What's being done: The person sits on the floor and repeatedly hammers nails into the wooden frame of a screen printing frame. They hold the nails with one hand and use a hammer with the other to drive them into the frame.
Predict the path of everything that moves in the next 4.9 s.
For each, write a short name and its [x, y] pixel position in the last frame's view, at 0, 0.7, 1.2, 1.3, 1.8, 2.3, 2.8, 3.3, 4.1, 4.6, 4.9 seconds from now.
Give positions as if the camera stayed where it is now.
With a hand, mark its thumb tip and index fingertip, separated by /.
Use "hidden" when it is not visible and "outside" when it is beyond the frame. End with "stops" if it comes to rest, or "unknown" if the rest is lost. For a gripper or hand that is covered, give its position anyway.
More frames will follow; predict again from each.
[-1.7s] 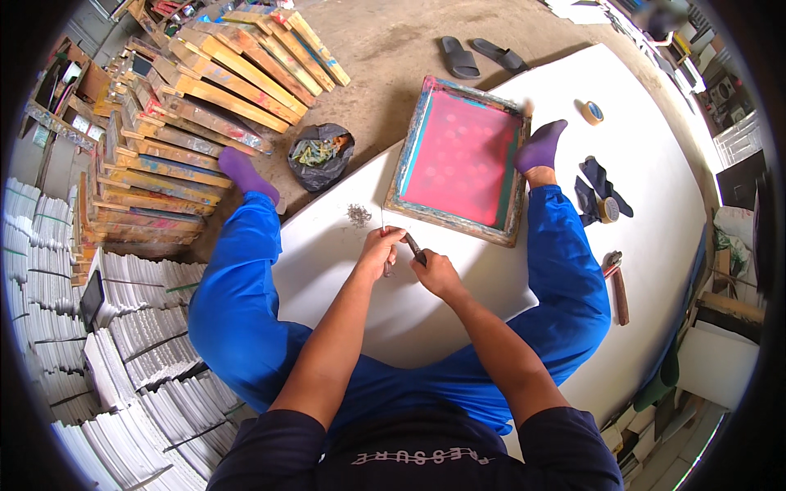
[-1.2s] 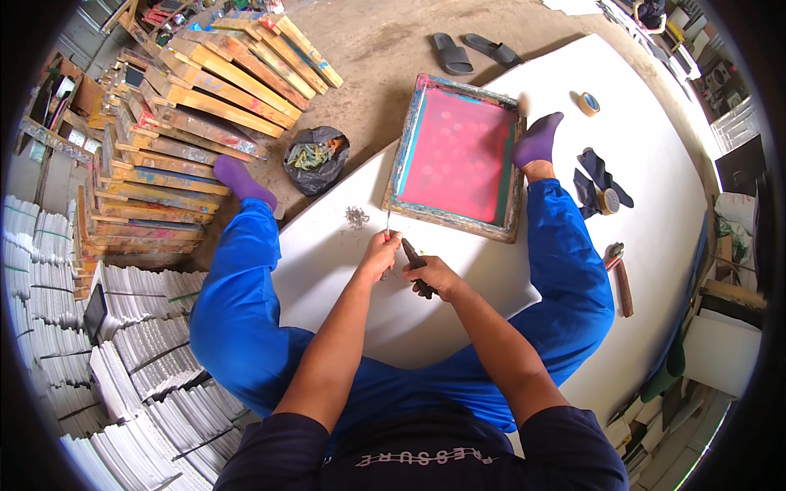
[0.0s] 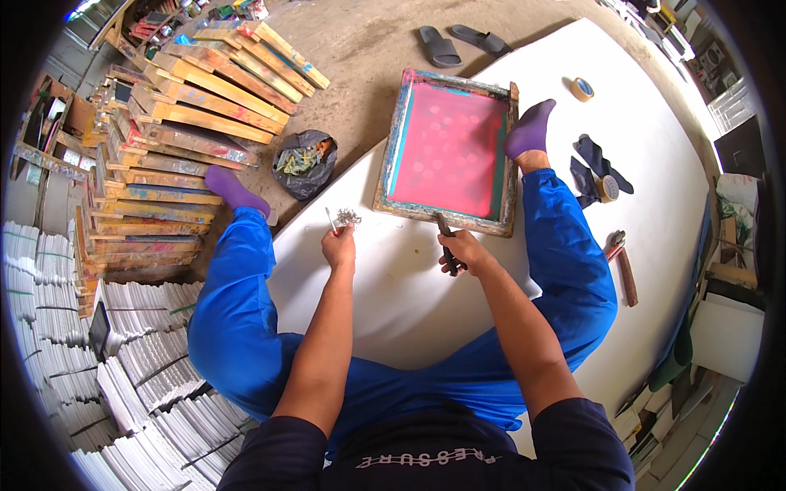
dark metal pliers: [448, 242] [446, 234] [439, 237] [426, 242] [393, 251] [450, 243] [456, 238] [448, 231] [449, 228] [454, 231] [460, 225]
thin red-handled screwdriver: [335, 231] [345, 228] [358, 233] [372, 234] [349, 236] [344, 233] [347, 231] [354, 229] [371, 232] [373, 231] [384, 230]
left hand: [350, 226]/[349, 234] [356, 221]/[355, 233] [372, 225]/[371, 236] [389, 228]/[389, 235] [366, 228]/[365, 235] [360, 225]/[354, 235] [364, 225]/[359, 235] [372, 224]/[366, 234] [389, 225]/[384, 234] [391, 224]/[387, 235] [397, 223]/[393, 234]
right hand: [440, 236]/[444, 247] [449, 240]/[455, 244] [443, 244]/[451, 240] [432, 249]/[442, 244] [396, 264]/[404, 260] [443, 238]/[445, 245] [447, 231]/[450, 241] [446, 237]/[454, 244] [448, 233]/[457, 240] [448, 229]/[457, 237] [451, 229]/[463, 236]

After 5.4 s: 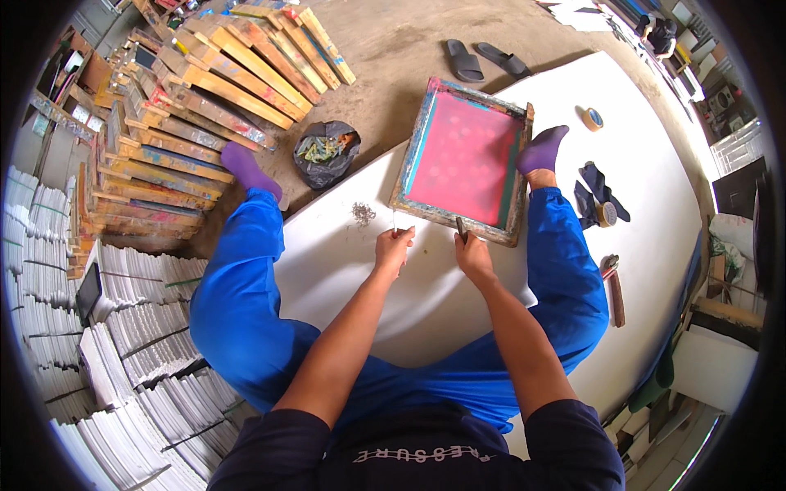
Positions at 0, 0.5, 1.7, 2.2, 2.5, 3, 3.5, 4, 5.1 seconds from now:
dark metal pliers: [463, 234] [409, 260] [450, 248] [449, 244] [446, 243] [444, 239] [436, 239] [415, 256] [447, 233]
thin red-handled screwdriver: [395, 233] [378, 237] [353, 228] [357, 225] [359, 226] [366, 227] [382, 226] [364, 230] [356, 224]
left hand: [414, 228]/[411, 237] [395, 229]/[397, 235] [368, 223]/[362, 236] [372, 219]/[367, 230] [373, 220]/[370, 233] [380, 222]/[377, 234] [399, 222]/[397, 231] [382, 225]/[380, 231] [372, 217]/[370, 228]
right hand: [456, 235]/[465, 240] [403, 260]/[402, 266] [446, 243]/[443, 250] [443, 241]/[441, 247] [439, 240]/[438, 245] [436, 243]/[435, 251] [438, 248]/[445, 251] [409, 258]/[410, 260] [440, 237]/[435, 246]

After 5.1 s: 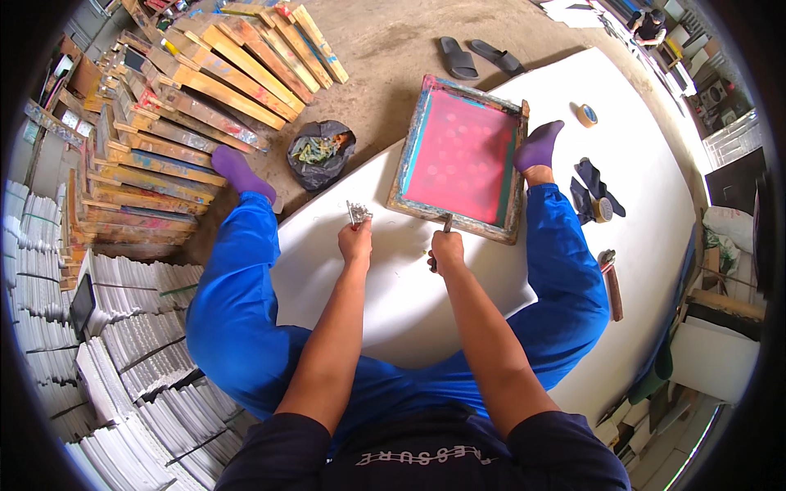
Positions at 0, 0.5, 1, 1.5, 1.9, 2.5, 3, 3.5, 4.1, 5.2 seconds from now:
dark metal pliers: [446, 232] [444, 241] [418, 257] [406, 258] [436, 247] [445, 238] [451, 232] [447, 232] [440, 236] [456, 242]
thin red-handled screwdriver: [354, 225] [353, 223] [386, 233] [376, 231] [338, 226] [344, 226] [352, 226] [363, 224] [382, 229] [349, 228]
left hand: [370, 217]/[367, 228] [370, 217]/[368, 228] [407, 231]/[406, 231] [393, 229]/[392, 231] [355, 219]/[350, 226] [358, 217]/[354, 229] [366, 218]/[365, 231] [379, 218]/[377, 226] [401, 224]/[399, 231] [363, 221]/[360, 235]
right hand: [439, 236]/[434, 245] [438, 237]/[436, 245] [413, 256]/[411, 265] [402, 266]/[397, 261] [432, 245]/[429, 245] [437, 236]/[437, 242] [446, 238]/[446, 248] [444, 237]/[448, 245] [437, 240]/[443, 244] [451, 235]/[449, 242]

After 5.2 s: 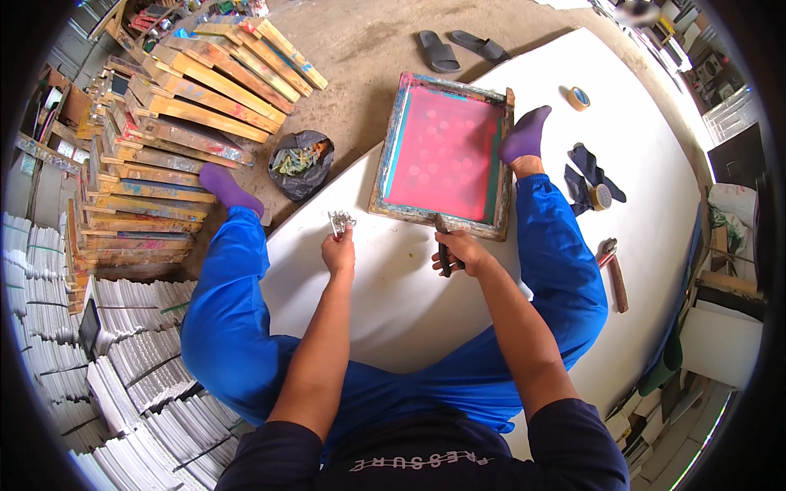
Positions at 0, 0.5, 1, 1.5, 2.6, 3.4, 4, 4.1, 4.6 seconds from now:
dark metal pliers: [443, 242] [443, 240] [434, 230] [382, 258] [433, 241] [429, 231] [390, 259] [393, 265] [417, 242]
thin red-handled screwdriver: [335, 234] [345, 233] [353, 232] [351, 247] [325, 236] [345, 232] [358, 243] [354, 242] [331, 234]
left hand: [349, 226]/[347, 241] [359, 223]/[356, 237] [368, 225]/[364, 237] [369, 236]/[373, 245] [342, 227]/[341, 242] [361, 225]/[359, 239] [375, 238]/[378, 244] [371, 234]/[373, 240] [346, 229]/[343, 235]
right hand: [437, 235]/[437, 242] [436, 235]/[436, 245] [430, 235]/[437, 242] [381, 271]/[388, 275] [428, 236]/[425, 243] [427, 236]/[434, 246] [389, 273]/[395, 273] [388, 270]/[392, 273] [410, 234]/[410, 244]

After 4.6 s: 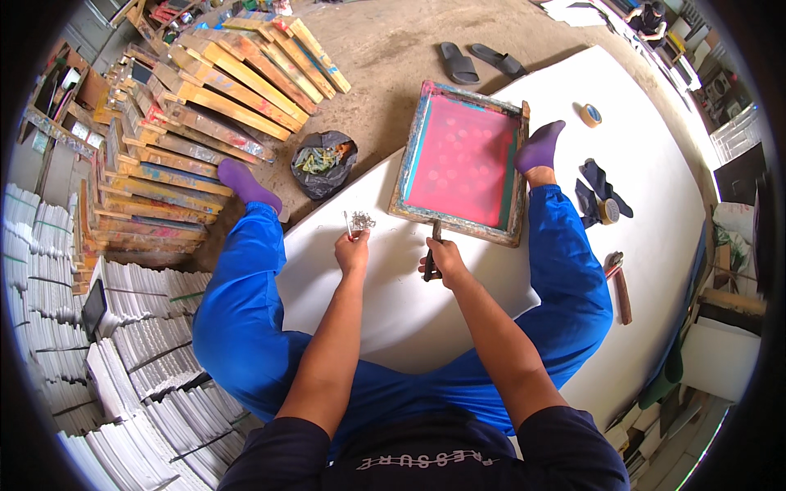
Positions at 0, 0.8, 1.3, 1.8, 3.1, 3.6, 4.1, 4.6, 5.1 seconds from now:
dark metal pliers: [435, 247] [437, 236] [436, 249] [407, 261] [442, 234] [442, 249] [388, 263] [397, 265] [455, 244]
thin red-handled screwdriver: [350, 234] [365, 234] [366, 234] [374, 237] [356, 232] [364, 232] [357, 239] [356, 235] [352, 234]
left hand: [366, 230]/[362, 236] [379, 231]/[375, 238] [385, 226]/[382, 232] [391, 231]/[391, 235] [370, 224]/[371, 237] [381, 225]/[382, 232] [372, 234]/[378, 236] [371, 232]/[368, 244] [366, 227]/[364, 239]
right hand: [428, 239]/[427, 248] [432, 243]/[431, 252] [429, 245]/[428, 253] [400, 260]/[395, 263] [434, 240]/[431, 250] [434, 242]/[435, 250] [381, 263]/[376, 267] [392, 269]/[395, 268] [447, 247]/[458, 254]

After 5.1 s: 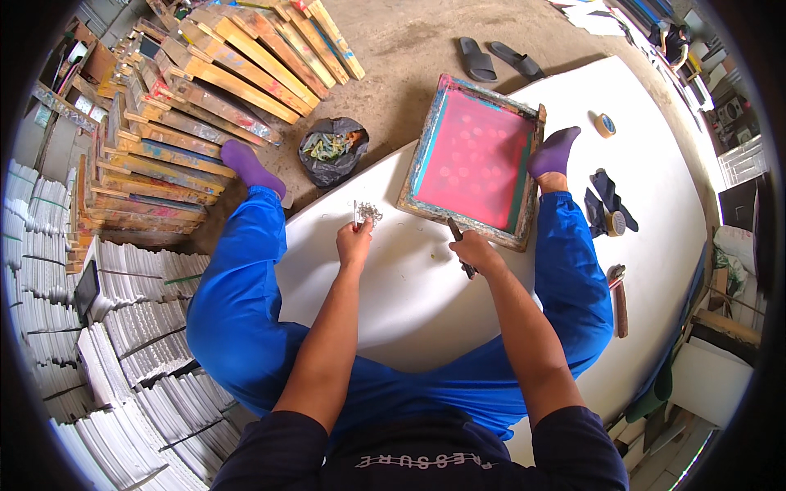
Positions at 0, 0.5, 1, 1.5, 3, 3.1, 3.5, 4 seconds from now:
dark metal pliers: [461, 243] [459, 238] [452, 230] [441, 246] [457, 244] [458, 244] [452, 229] [459, 237]
thin red-handled screwdriver: [356, 225] [356, 224] [360, 224] [395, 230] [357, 226] [358, 226] [355, 223] [375, 223]
left hand: [370, 218]/[368, 231] [370, 219]/[369, 233] [374, 217]/[373, 229] [414, 227]/[413, 234] [373, 220]/[371, 231] [373, 220]/[371, 231] [373, 216]/[372, 227] [390, 219]/[388, 228]
right hand: [453, 246]/[463, 253] [457, 242]/[459, 249] [453, 238]/[460, 242] [437, 255]/[445, 255] [450, 240]/[453, 250] [450, 240]/[453, 250] [455, 242]/[463, 243] [454, 246]/[461, 246]

